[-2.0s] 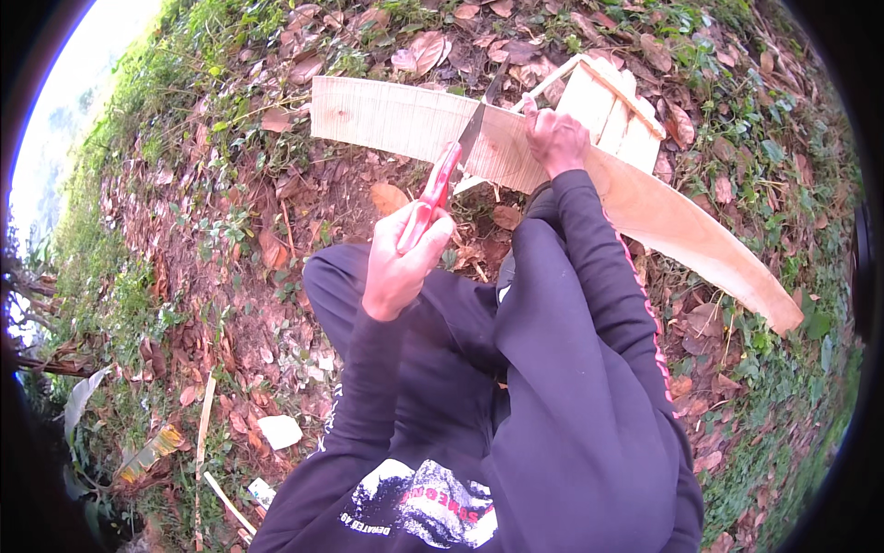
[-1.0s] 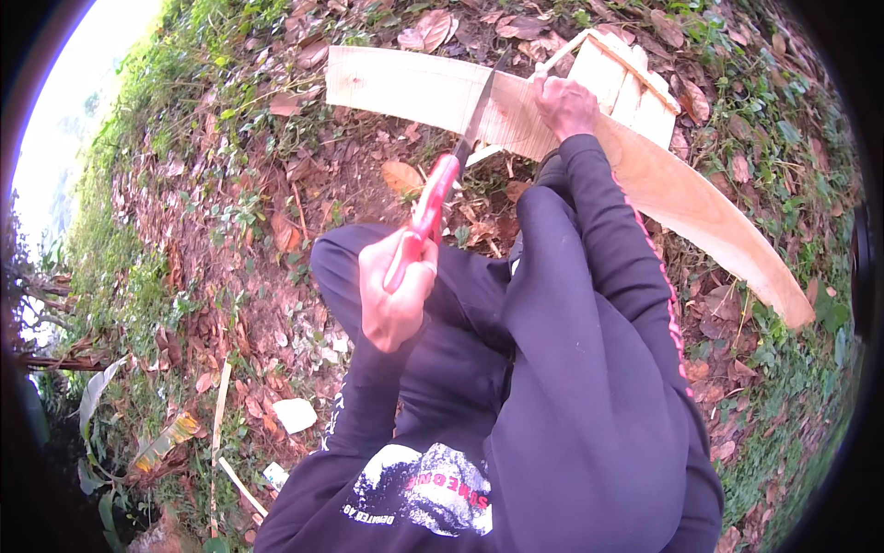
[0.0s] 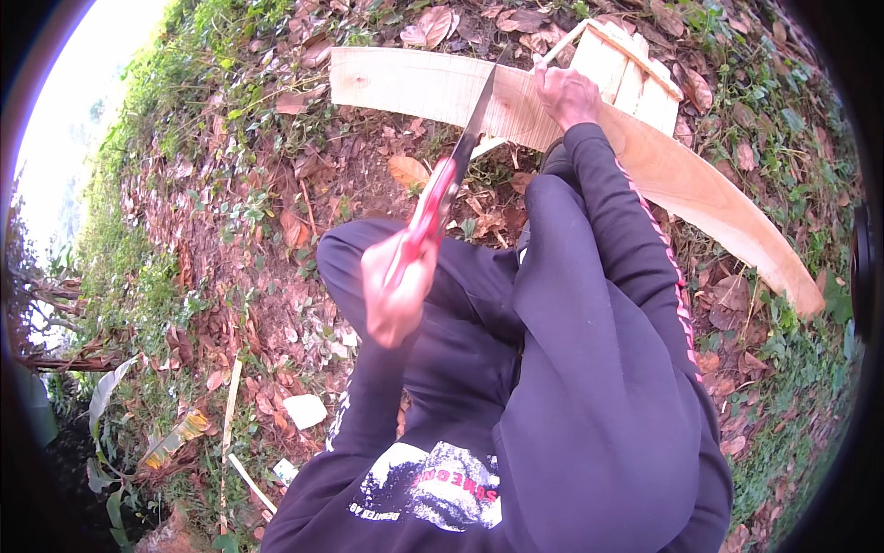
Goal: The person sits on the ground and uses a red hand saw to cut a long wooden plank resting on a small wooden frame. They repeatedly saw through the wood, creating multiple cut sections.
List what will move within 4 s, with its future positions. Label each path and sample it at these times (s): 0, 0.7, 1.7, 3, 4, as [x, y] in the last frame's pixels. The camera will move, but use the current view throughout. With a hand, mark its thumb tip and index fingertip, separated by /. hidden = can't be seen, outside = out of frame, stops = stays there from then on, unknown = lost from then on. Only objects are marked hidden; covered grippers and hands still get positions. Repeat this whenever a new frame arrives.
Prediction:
red-handled hand saw: [460, 155] [479, 92] [454, 160] [460, 136] [470, 122]
left hand: [421, 265]/[429, 269] [458, 142]/[458, 160] [426, 261]/[433, 263] [436, 203]/[442, 214] [452, 210]/[453, 215]

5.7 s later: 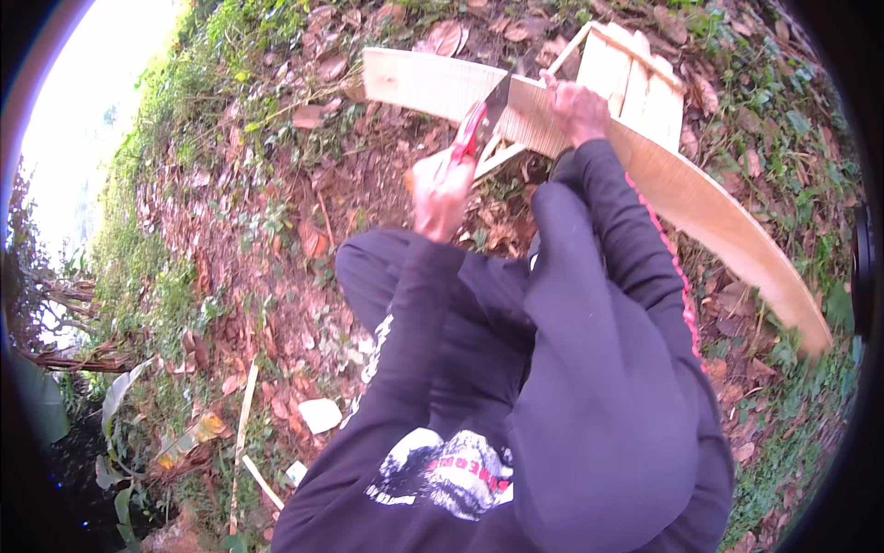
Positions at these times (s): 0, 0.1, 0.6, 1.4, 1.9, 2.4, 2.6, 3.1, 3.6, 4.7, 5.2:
red-handled hand saw: [489, 111] [493, 115] [494, 80] [532, 81] [732, 94] hidden [234, 125] [276, 207] [304, 197] stops
long wooden plank: [630, 158] [638, 156] [655, 128] [808, 193] [849, 297] [832, 303] hidden [827, 165] [821, 120] stops
small slatted wooden frame: [619, 86] [619, 86] [619, 86] [619, 86] [619, 86] [619, 86] [619, 86] [619, 86] [613, 105] [616, 35] [627, 29]
left hand: [465, 167]/[474, 174] [461, 188]/[466, 195] [479, 166]/[480, 170] [484, 172]/[485, 176] [478, 61]/[475, 77] outside [349, 126]/[359, 119] [290, 233]/[289, 228] [310, 254]/[310, 252] [322, 260]/[321, 259] [304, 263]/[314, 264]
right hand: [544, 77]/[562, 99] [547, 75]/[565, 98] [573, 46]/[588, 70] [638, 131]/[651, 117] [610, 159]/[618, 121] [626, 142]/[622, 118] [662, 112]/[670, 108] [691, 75]/[689, 75] [623, 170]/[628, 139] [686, 73]/[695, 66] outside/[711, 13]

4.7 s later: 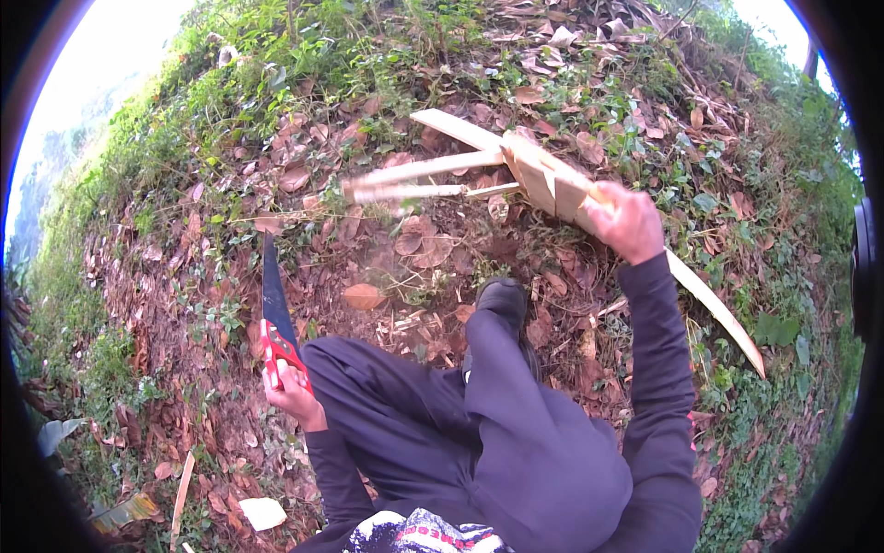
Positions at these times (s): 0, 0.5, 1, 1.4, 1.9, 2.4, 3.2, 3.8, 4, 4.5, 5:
red-handled hand saw: [276, 311] [273, 307] [292, 257] [303, 255] stops
small slatted wooden frame: [539, 180] [548, 174] [522, 206] [526, 216] [537, 220] [517, 218] [517, 236] [509, 241] [498, 242] [495, 221] [465, 170]
left hand: [282, 363]/[281, 361] [265, 363]/[273, 365] [309, 310]/[295, 304] [322, 177]/[313, 166] [366, 79]/[377, 93] [366, 123]/[373, 120] [501, 219]/[486, 202] [392, 194]/[400, 200] [407, 214]/[406, 233] [438, 228]/[419, 207] [421, 196]/[394, 160]
right hand: [591, 202]/[600, 193] [591, 124]/[616, 148] [559, 142]/[574, 151] [572, 168]/[589, 184] [586, 190]/[591, 188] [570, 179]/[585, 193] [532, 175]/[549, 192] [516, 198]/[527, 191] [507, 205]/[519, 199] [544, 242]/[556, 211] [480, 254]/[491, 220]

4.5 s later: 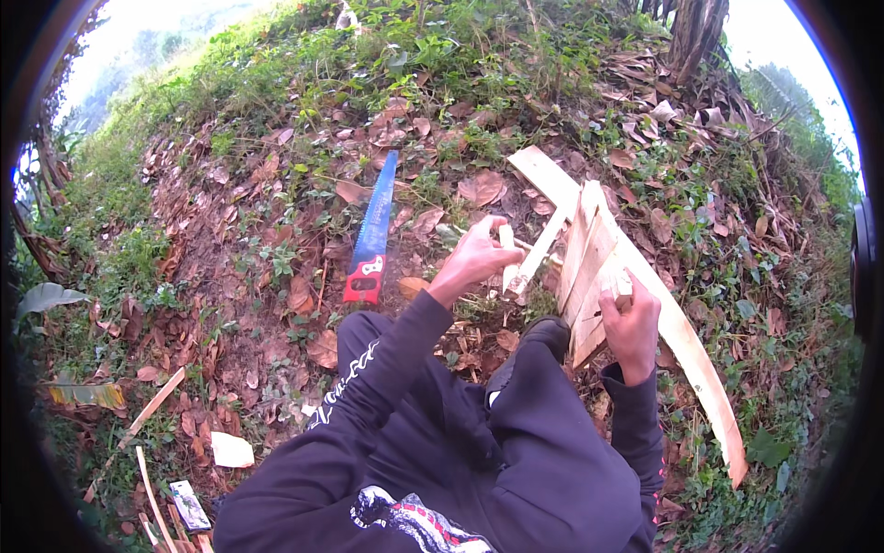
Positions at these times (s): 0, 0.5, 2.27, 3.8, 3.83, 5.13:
small slatted wooden frame: [577, 265] [564, 212] [514, 238] [520, 252] stops
left hand: [517, 253]/[504, 229] [508, 219]/[495, 178] [457, 266]/[455, 237] [451, 287]/[456, 280] [451, 287]/[455, 280] [450, 299]/[458, 290]
right hand: [606, 297]/[623, 274] [544, 290]/[564, 263] [493, 287]/[502, 275] [505, 333]/[526, 291] [506, 334]/[525, 291] [498, 329]/[525, 288]

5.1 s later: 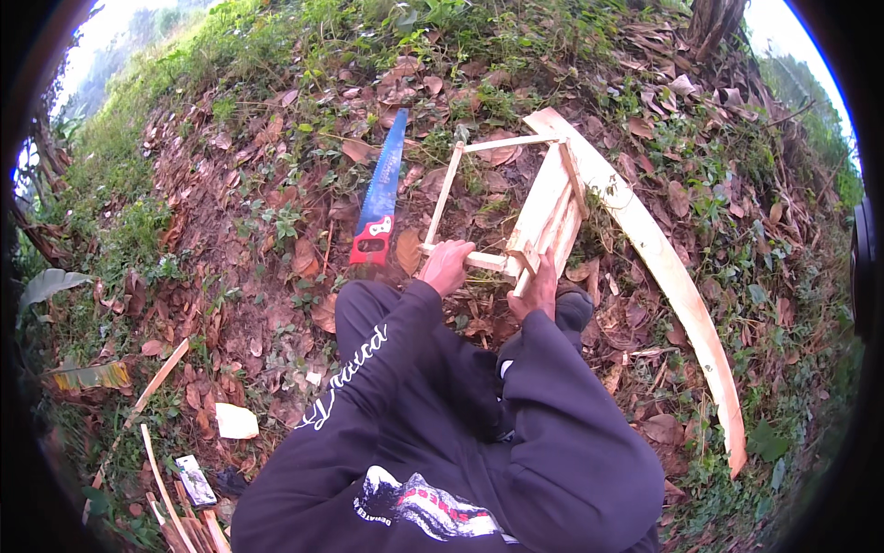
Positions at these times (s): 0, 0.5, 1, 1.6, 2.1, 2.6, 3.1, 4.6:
left hand: [461, 262]/[470, 253] [462, 263]/[468, 252] [477, 251]/[485, 235] [478, 258]/[484, 235] [473, 242]/[484, 232] [484, 251]/[490, 227] [483, 261]/[494, 239] [454, 232]/[458, 207]
right hand: [511, 294]/[540, 253] [509, 297]/[531, 254] [516, 290]/[544, 247] [521, 291]/[545, 248] [534, 280]/[552, 240] [528, 294]/[545, 253] stops

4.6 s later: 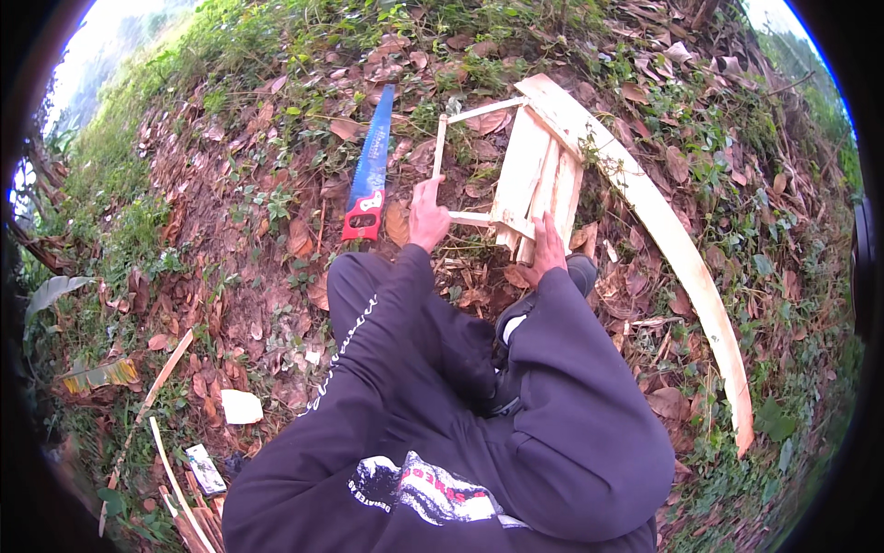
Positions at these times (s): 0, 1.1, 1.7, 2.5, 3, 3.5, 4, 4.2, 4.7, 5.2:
red-handled hand saw: [370, 167] [370, 167] [370, 167] [370, 167] [370, 167] [370, 167] [370, 167] [370, 167] [369, 177] [314, 168]
long wooden plank: [664, 228] [674, 236] [670, 244] [685, 221] [649, 184] [579, 219] [576, 210] [573, 212] [575, 215] [590, 222]
left hand: [442, 202]/[445, 176] [420, 236]/[416, 219] [420, 234]/[418, 221] [411, 220]/[411, 215] [422, 186]/[415, 173] [431, 166]/[412, 160] [401, 155]/[397, 155] [400, 158]/[404, 159] [375, 245]/[363, 231] [283, 203]/[283, 208]
right hand: [519, 267]/[537, 217] [652, 248]/[677, 228] [678, 270]/[700, 258] [737, 269]/[746, 284] [783, 263]/[778, 298] [649, 210]/[652, 232] [651, 199]/[649, 221] [634, 201]/[639, 210] [587, 203]/[595, 194] [576, 188]/[593, 193]

